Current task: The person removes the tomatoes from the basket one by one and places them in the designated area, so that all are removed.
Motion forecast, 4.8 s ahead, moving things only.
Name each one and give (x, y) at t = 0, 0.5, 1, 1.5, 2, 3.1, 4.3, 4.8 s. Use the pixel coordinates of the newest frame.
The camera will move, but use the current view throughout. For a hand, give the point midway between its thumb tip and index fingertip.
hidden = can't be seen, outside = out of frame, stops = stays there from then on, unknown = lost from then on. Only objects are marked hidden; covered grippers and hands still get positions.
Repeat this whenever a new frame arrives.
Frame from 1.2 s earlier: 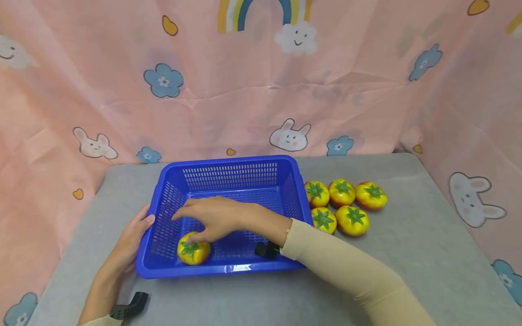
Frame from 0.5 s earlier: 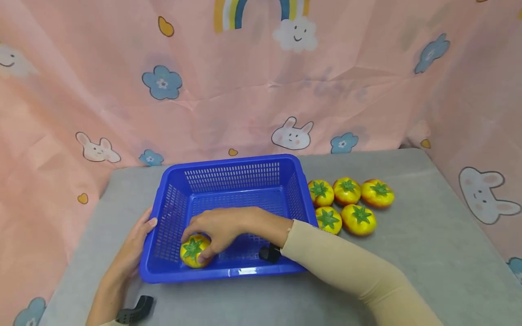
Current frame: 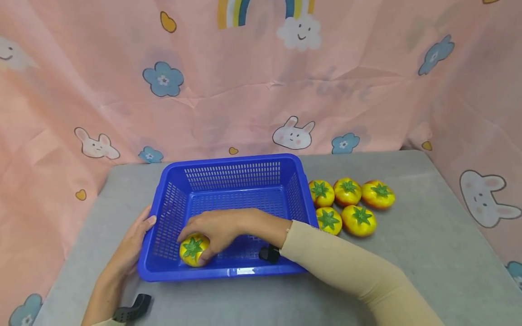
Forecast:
yellow tomato with green top: (195, 250) (196, 246) (196, 250) (197, 244) (198, 236) (228, 199) (293, 202) (317, 202)
right hand: (197, 251) (199, 247) (201, 250) (201, 245) (201, 235) (232, 200) (296, 202) (321, 201)

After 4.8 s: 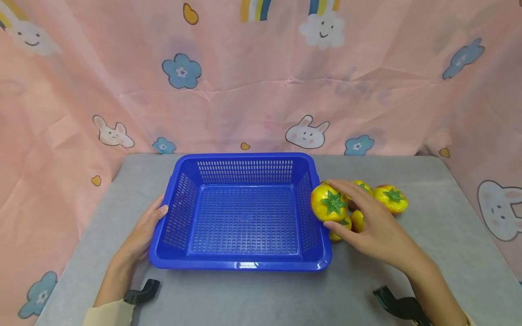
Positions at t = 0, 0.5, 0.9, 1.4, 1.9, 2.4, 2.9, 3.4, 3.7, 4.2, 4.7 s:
yellow tomato with green top: (329, 203) (356, 209) (378, 205) (396, 201) (403, 201) (412, 212) (410, 216) (408, 220) (408, 224) (405, 226) (402, 227)
right hand: (333, 202) (358, 209) (379, 205) (396, 201) (404, 199) (413, 207) (411, 210) (409, 216) (408, 221) (406, 225) (403, 225)

